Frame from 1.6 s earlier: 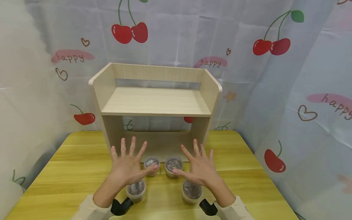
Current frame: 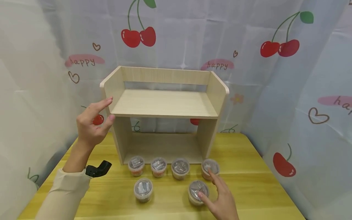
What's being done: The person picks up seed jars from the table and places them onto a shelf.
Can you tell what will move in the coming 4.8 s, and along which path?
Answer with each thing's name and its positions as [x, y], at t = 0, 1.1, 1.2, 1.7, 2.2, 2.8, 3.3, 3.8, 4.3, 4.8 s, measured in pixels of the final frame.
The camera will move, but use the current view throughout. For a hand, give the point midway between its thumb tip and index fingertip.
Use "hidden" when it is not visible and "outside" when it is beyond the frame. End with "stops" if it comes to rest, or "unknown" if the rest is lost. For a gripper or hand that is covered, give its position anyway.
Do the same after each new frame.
clear seed jar with yellow label: [198, 193] [198, 193] [198, 193] [198, 193] [198, 193] [200, 193] [200, 193] [199, 194] [200, 193] [205, 187]
left hand: [114, 108] [105, 81] [107, 81] [108, 82] stops
right hand: [205, 181] [205, 185] [205, 186] [202, 188] [201, 189] [201, 190] [201, 191] [201, 192] [202, 191] [205, 184]

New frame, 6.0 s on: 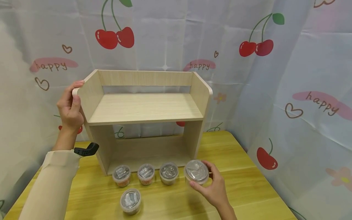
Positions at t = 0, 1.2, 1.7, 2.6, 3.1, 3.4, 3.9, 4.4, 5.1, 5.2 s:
clear seed jar with yellow label: [196, 174] [196, 155] [200, 147] [203, 132] [202, 126] [200, 124] [198, 119] [194, 115] [191, 112] [191, 112]
right hand: [197, 171] [198, 154] [201, 145] [205, 129] [203, 123] [202, 119] [199, 114] [196, 111] [193, 108] [193, 108]

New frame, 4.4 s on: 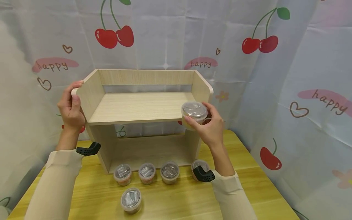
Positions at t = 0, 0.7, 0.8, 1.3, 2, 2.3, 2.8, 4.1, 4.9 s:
clear seed jar with yellow label: [194, 115] [191, 112] [191, 112] [189, 109] [185, 108] [183, 107] [182, 105] stops
right hand: [196, 111] [193, 107] [193, 107] [191, 104] [186, 103] [185, 101] [183, 99] stops

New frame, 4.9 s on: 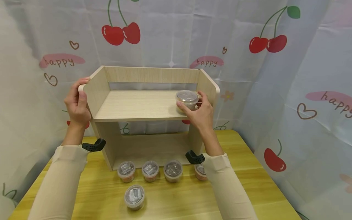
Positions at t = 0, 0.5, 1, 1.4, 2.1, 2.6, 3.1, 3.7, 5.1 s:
right hand: [190, 97] [192, 99] [193, 102] [196, 105] [203, 112] [207, 119] [209, 126] [210, 134] [212, 150]

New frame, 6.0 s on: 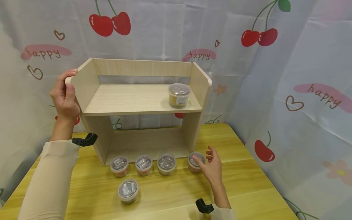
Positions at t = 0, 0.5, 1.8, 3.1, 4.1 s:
right hand: [203, 151] [203, 154] [200, 160] [199, 160] [199, 156]

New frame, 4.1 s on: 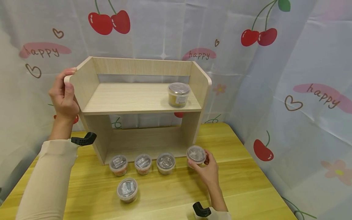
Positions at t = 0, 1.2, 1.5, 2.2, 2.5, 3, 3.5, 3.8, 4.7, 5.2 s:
clear seed jar with reddish label: [196, 157] [189, 152] [184, 150] [173, 140] [171, 136] [166, 127] [161, 119] [160, 110] [151, 103] [147, 99]
right hand: [198, 155] [190, 151] [185, 149] [175, 140] [173, 135] [168, 127] [164, 118] [162, 110] [152, 102] [148, 98]

